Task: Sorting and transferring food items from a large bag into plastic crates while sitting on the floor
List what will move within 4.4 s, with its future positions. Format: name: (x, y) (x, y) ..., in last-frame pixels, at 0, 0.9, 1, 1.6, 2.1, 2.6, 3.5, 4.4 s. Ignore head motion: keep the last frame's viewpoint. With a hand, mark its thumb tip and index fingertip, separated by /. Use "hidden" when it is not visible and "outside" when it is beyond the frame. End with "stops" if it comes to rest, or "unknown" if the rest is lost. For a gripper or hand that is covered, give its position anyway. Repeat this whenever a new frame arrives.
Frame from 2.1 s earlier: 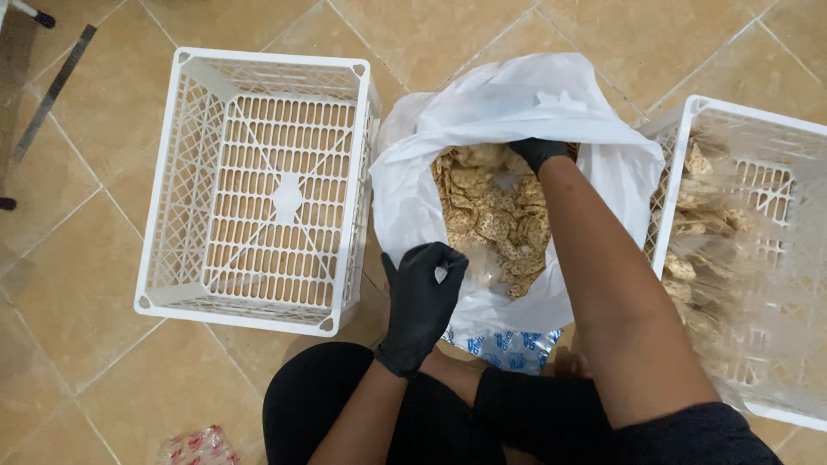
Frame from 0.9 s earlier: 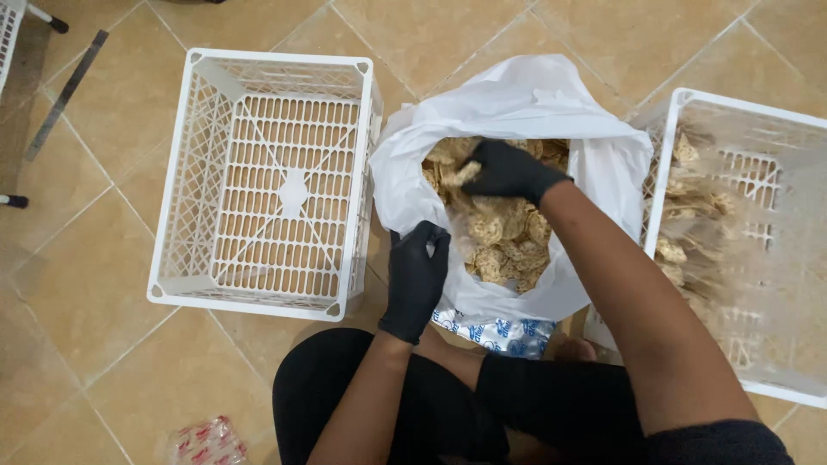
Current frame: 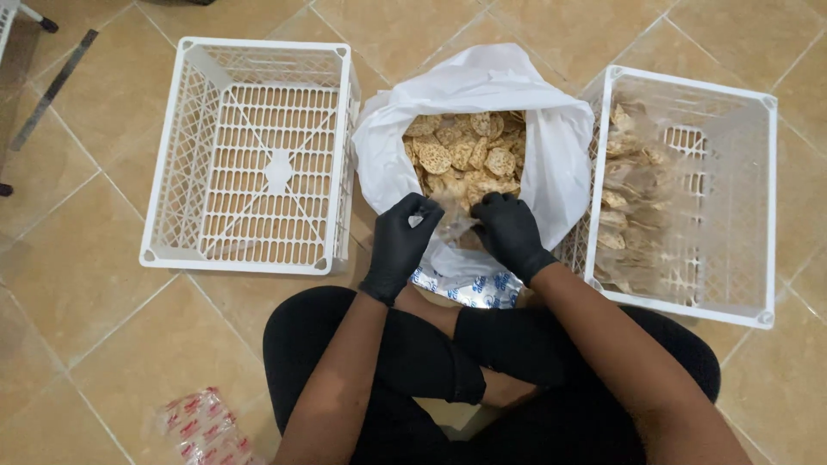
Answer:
clear plastic pouch: (452, 222) (476, 227) (480, 225) (492, 232) (488, 242) (476, 255) (444, 203) (472, 207)
round cracker: hidden (508, 203) (510, 203) (496, 224) (490, 235) (475, 257) hidden hidden
left hand: (442, 210)/(436, 213) (460, 226)/(456, 225) (460, 227)/(456, 226) (467, 235)/(474, 243) (476, 251)/(476, 261) (484, 227)/(496, 230) (443, 205)/(445, 201) (463, 218)/(464, 210)
right hand: (476, 230)/(474, 214) (508, 212)/(521, 201) (510, 210)/(526, 197) (508, 222)/(513, 203) (495, 233)/(502, 218) (489, 237)/(491, 234) (494, 197)/(508, 182) (557, 164)/(568, 148)

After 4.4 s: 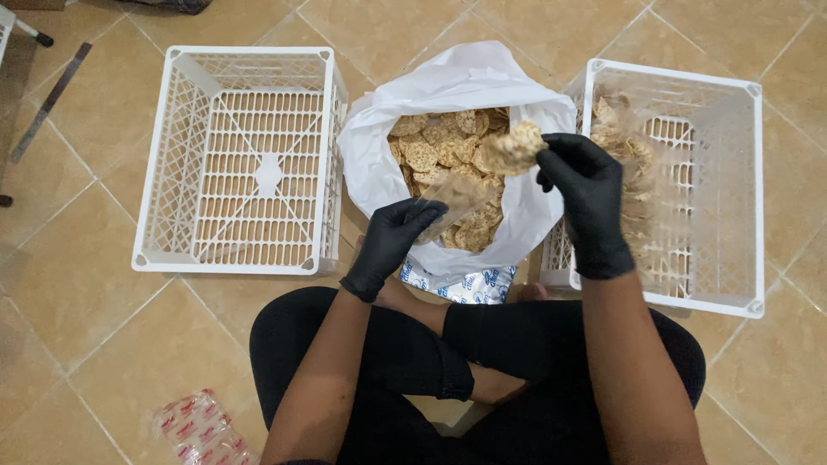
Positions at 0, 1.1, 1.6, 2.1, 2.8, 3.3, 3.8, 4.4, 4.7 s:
clear plastic pouch: (452, 201) (458, 228) (458, 246) (457, 237) (466, 228) (433, 194) (420, 181) (440, 191) (444, 196)
round cracker: (514, 147) (466, 217) (459, 225) (454, 232) (461, 235) (428, 210) (413, 198) hidden hidden
left hand: (443, 212)/(445, 205) (441, 216)/(450, 217) (442, 225)/(454, 223) (420, 212)/(430, 209) (453, 219)/(465, 205) (420, 186)/(429, 181) (395, 179)/(408, 169) (423, 189)/(429, 186) (423, 194)/(429, 192)
right hand: (535, 157)/(545, 140) (483, 218)/(484, 213) (473, 229)/(479, 225) (472, 225)/(476, 216) (474, 201)/(469, 193) (511, 164)/(509, 157) (453, 234)/(449, 190) (465, 199)/(470, 187) (515, 154)/(526, 137)

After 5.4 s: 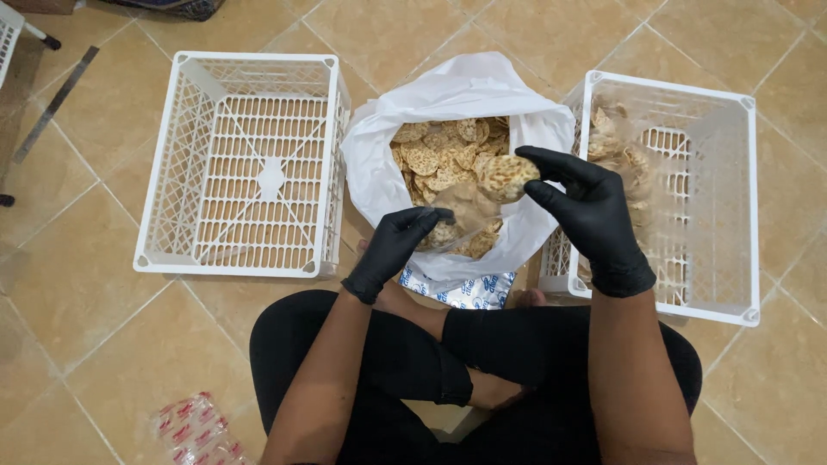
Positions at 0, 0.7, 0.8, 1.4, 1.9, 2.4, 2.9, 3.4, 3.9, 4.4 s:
clear plastic pouch: (457, 217) (466, 232) (466, 232) (464, 236) (404, 179) (421, 182) (435, 191) (444, 213) (455, 214) (462, 221)
round cracker: (507, 177) (476, 224) (472, 230) (462, 240) (399, 181) (419, 194) (431, 202) (442, 215) (449, 221) (454, 230)
round cracker: hidden hidden hidden hidden hidden hidden (467, 211) (476, 212) (536, 150) (491, 199)
left hand: (441, 211)/(452, 208) (452, 226)/(461, 223) (453, 227)/(462, 224) (450, 223)/(463, 220) (372, 176)/(385, 166) (392, 181)/(402, 172) (407, 188)/(418, 183) (419, 195)/(427, 191) (435, 203)/(446, 194) (441, 211)/(457, 204)
right hand: (523, 187)/(531, 149) (485, 222)/(486, 218) (481, 226)/(483, 224) (472, 215)/(475, 207) (523, 158)/(514, 153) (468, 230)/(490, 223) (465, 226)/(482, 200) (471, 209)/(482, 202) (554, 151)/(564, 143) (508, 184)/(519, 174)

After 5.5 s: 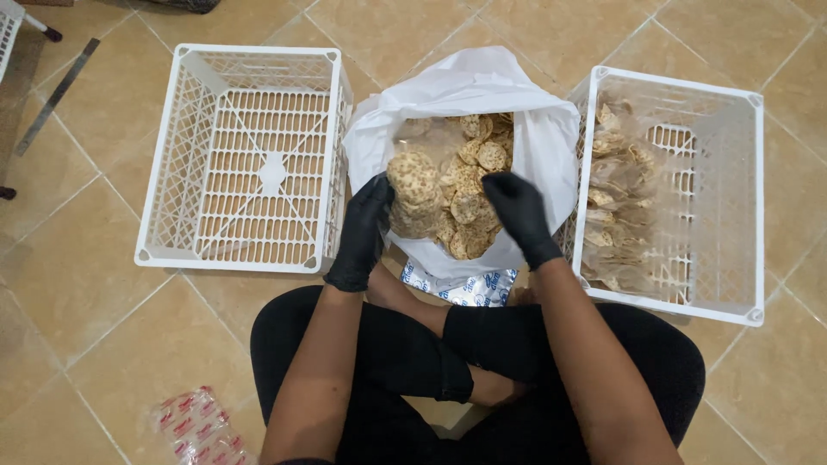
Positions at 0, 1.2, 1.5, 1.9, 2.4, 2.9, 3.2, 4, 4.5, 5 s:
clear plastic pouch: (419, 181) (430, 190) (454, 205) (464, 218) (465, 221) (459, 225) (457, 217) (453, 223) (486, 231) (523, 247)
round cracker: (412, 177) (427, 190) (451, 206) (455, 221) hidden hidden hidden hidden hidden hidden
round cracker: (491, 156) (492, 159) (534, 145) (493, 197) (474, 210) hidden hidden hidden hidden hidden
left hand: (390, 176)/(397, 170) (399, 186)/(407, 180) (426, 197)/(432, 192) (437, 210)/(447, 205) (441, 212)/(451, 206) (448, 214)/(456, 197) (432, 200)/(451, 193) (439, 204)/(456, 203) (467, 226)/(471, 213) (524, 217)/(539, 218)
right hand: (480, 186)/(483, 177) (492, 182)/(497, 172) (556, 142)/(562, 126) (508, 183)/(512, 161) (502, 183)/(497, 173) (473, 211)/(475, 202) (483, 199)/(489, 180) (468, 207)/(472, 180) (492, 198)/(484, 202) (548, 243)/(552, 212)

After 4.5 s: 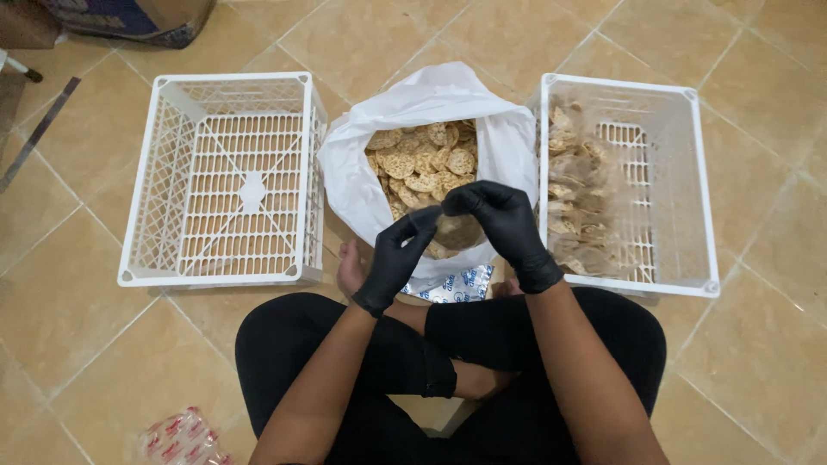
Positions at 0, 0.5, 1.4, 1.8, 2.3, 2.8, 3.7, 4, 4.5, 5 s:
clear plastic pouch: (456, 227) (487, 236) (659, 102) (601, 141) (601, 141) (572, 123) stops
left hand: (436, 221)/(440, 210) (483, 206)/(497, 206) (677, 86)/(678, 83) (611, 124)/(624, 89) (600, 113)/(597, 121) (596, 115)/(590, 117) (434, 292)/(436, 286) (443, 272)/(448, 267) (450, 257)/(460, 251) (443, 274)/(445, 263)
right hand: (455, 193)/(448, 197) (508, 229)/(510, 200) (710, 99)/(695, 88) (642, 122)/(621, 126) (662, 103)/(618, 115) (662, 113)/(618, 120) (498, 194)/(493, 186) (447, 260)/(454, 258) (460, 271)/(473, 268) (462, 290)/(468, 270)

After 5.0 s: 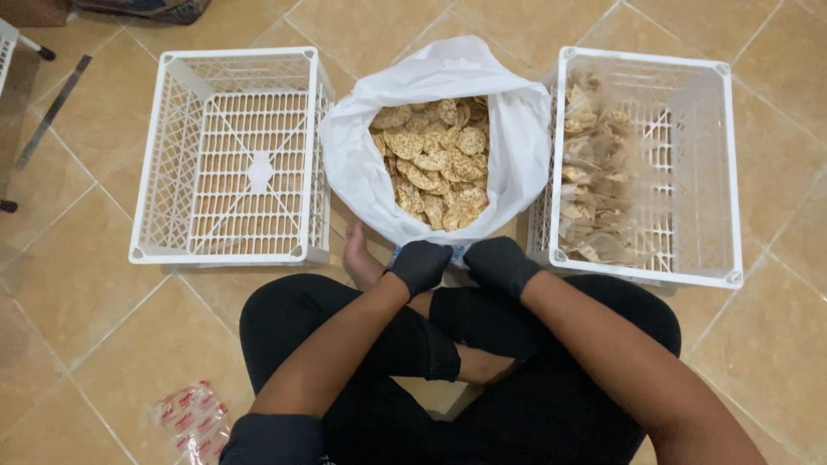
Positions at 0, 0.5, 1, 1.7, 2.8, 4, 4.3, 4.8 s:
clear plastic pouch: hidden hidden hidden hidden (448, 187) (443, 236) (446, 241) (447, 247)
left hand: (447, 258)/(450, 247) (440, 258)/(444, 240) (437, 255)/(441, 236) (436, 256)/(439, 240) (450, 279)/(447, 251) (441, 213)/(434, 219) (442, 217)/(437, 222) (438, 209)/(437, 219)
right hand: (466, 274)/(473, 255) (464, 249)/(469, 242) (472, 244)/(476, 237) (478, 236)/(485, 225) (495, 177)/(486, 187) (438, 213)/(443, 232) (451, 209)/(459, 218) (448, 211)/(453, 219)

